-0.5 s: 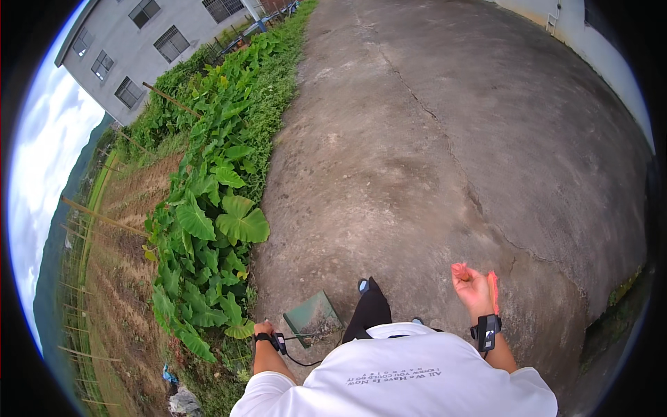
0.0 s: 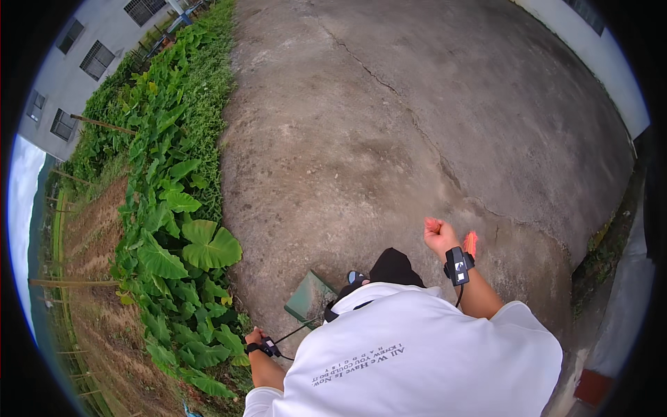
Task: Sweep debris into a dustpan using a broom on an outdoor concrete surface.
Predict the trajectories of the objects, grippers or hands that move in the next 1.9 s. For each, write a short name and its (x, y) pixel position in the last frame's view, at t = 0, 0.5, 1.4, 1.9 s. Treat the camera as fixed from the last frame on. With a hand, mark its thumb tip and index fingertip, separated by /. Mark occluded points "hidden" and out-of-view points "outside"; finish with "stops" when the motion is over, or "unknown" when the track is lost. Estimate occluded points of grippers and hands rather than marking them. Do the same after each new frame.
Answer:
orange-red broom: (466, 242) (386, 143) (350, 80) (349, 80)
green long-handled dustpan: (311, 300) (280, 264) (249, 176) (250, 129)
left hand: (256, 324)/(262, 330) (236, 285)/(241, 290) (204, 182)/(205, 188) (212, 126)/(212, 131)
right hand: (435, 218)/(435, 214) (355, 127)/(357, 126) (332, 83)/(333, 84) (326, 82)/(326, 81)

